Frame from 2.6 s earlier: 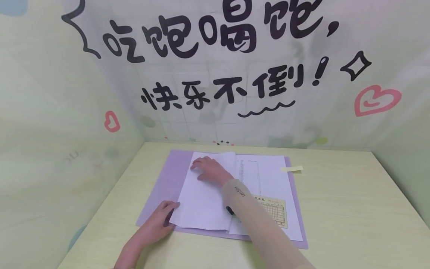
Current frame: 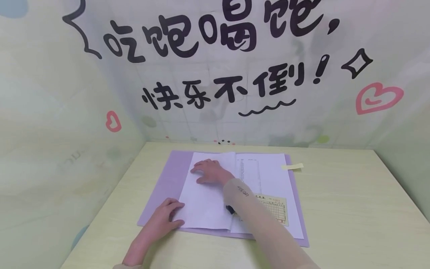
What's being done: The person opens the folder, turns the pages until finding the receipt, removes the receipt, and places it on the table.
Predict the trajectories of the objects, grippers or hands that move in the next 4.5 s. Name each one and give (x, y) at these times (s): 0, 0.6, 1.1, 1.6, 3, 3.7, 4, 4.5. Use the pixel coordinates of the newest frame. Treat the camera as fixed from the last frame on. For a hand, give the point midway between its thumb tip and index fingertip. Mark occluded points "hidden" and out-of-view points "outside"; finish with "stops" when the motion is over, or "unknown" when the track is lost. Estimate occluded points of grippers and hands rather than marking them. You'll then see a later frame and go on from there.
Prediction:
right hand: (189, 176) (206, 168) (238, 173) (262, 189) (277, 209) (277, 208) (275, 207) (275, 204)

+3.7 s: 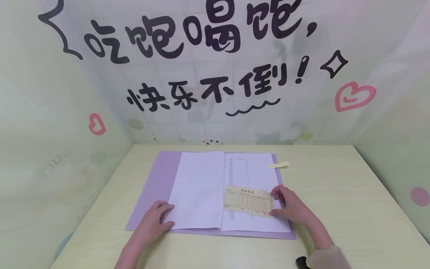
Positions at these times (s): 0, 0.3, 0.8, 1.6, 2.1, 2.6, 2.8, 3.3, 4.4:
pale yellow receipt: (249, 201) (248, 201) (249, 201) (252, 197) (259, 195) (262, 195) (262, 193) (274, 188) (297, 187)
right hand: (264, 204) (263, 203) (263, 201) (267, 190) (273, 185) (276, 187) (277, 185) (289, 179) (310, 178)

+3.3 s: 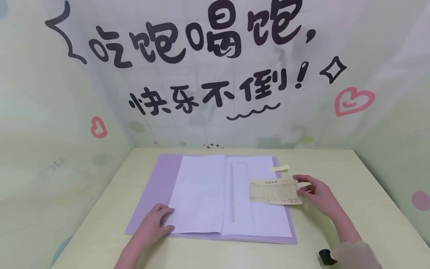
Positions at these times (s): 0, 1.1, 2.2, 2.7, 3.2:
pale yellow receipt: (275, 191) (298, 190) (314, 188) stops
right hand: (289, 183) (311, 181) (327, 183) (326, 185) (327, 186)

